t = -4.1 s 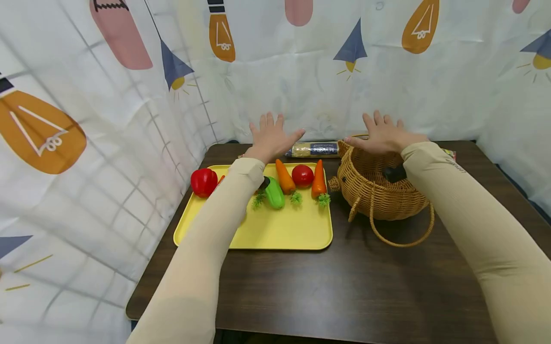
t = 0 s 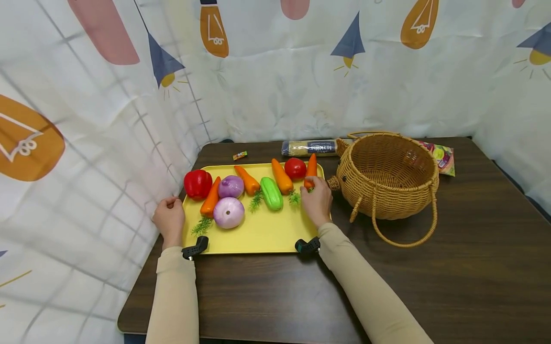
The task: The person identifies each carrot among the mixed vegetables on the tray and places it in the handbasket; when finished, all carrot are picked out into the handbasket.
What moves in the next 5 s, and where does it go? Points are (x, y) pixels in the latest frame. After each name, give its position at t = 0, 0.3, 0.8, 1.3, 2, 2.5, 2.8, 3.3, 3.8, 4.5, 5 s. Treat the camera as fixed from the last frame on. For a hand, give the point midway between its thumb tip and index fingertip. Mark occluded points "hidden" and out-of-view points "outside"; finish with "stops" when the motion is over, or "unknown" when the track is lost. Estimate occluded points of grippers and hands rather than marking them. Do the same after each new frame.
orange toy carrot: (311, 171) (308, 170) (307, 166) (304, 161) (303, 155) (321, 149) (339, 139) (370, 136) (390, 138) (397, 145) (368, 178)
right hand: (295, 183) (295, 183) (295, 182) (296, 176) (303, 165) (325, 157) (346, 148) (376, 143) (398, 144) (406, 149) (404, 150)

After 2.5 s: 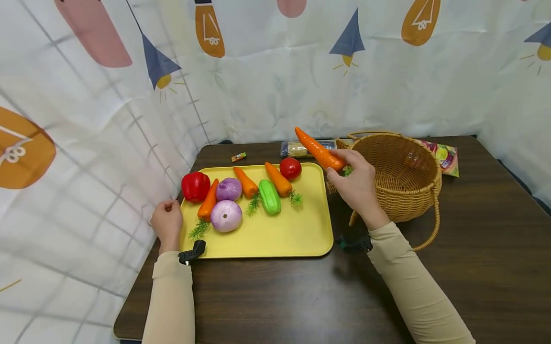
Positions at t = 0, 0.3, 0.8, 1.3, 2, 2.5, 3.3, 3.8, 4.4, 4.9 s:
orange toy carrot: (319, 151) (337, 141) (369, 138) (390, 139) (398, 146) (368, 180) stops
right hand: (323, 159) (344, 149) (376, 145) (399, 145) (407, 150) (406, 151) (364, 148) (321, 165) (288, 186) (277, 184)

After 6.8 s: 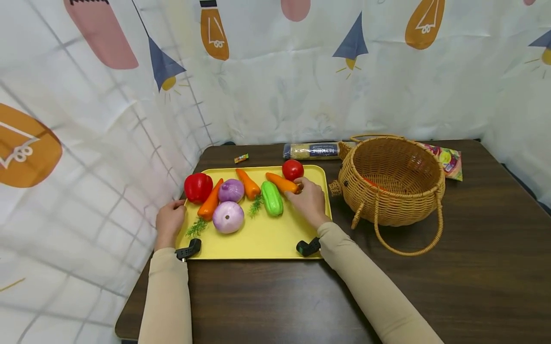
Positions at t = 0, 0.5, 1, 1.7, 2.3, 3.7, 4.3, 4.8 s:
orange toy carrot: (283, 183) (285, 180) (289, 171) (300, 155) (338, 143) (389, 143) (402, 148) (377, 182)
right hand: (281, 187) (285, 183) (293, 174) (308, 159) (349, 143) (402, 144) (415, 148) (403, 150)

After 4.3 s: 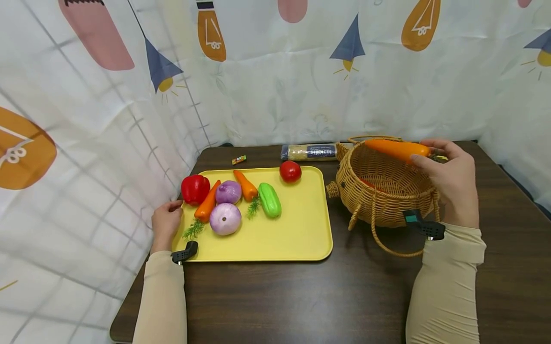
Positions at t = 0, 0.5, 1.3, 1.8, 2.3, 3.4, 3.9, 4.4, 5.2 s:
orange toy carrot: (398, 149) (374, 184) stops
green toy cucumber: (269, 201) (269, 201) (269, 201) (269, 201) (269, 201) hidden (281, 192) stops
right hand: (412, 149) (400, 151) (353, 147) (298, 168) (262, 184) (235, 188) (236, 188) (238, 188) (243, 184)

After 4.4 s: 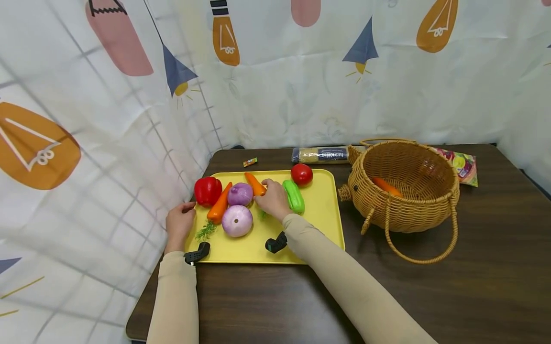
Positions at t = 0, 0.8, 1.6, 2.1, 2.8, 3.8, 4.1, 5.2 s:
orange toy carrot: (256, 184) (262, 185) (286, 183) (294, 178) (331, 151) (383, 140) (393, 141) (414, 149)
right hand: (249, 190) (255, 186) (283, 185) (294, 180) (336, 153) (392, 140) (403, 140) (430, 149)

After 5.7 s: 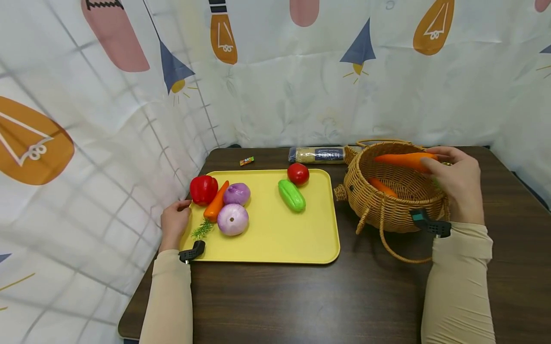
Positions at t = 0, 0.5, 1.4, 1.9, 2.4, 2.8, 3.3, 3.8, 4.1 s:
orange toy carrot: (407, 161) (395, 189) stops
right hand: (421, 155) (412, 153) (355, 154) (301, 181) (267, 206) (247, 214) (205, 223) (194, 223) (189, 226)

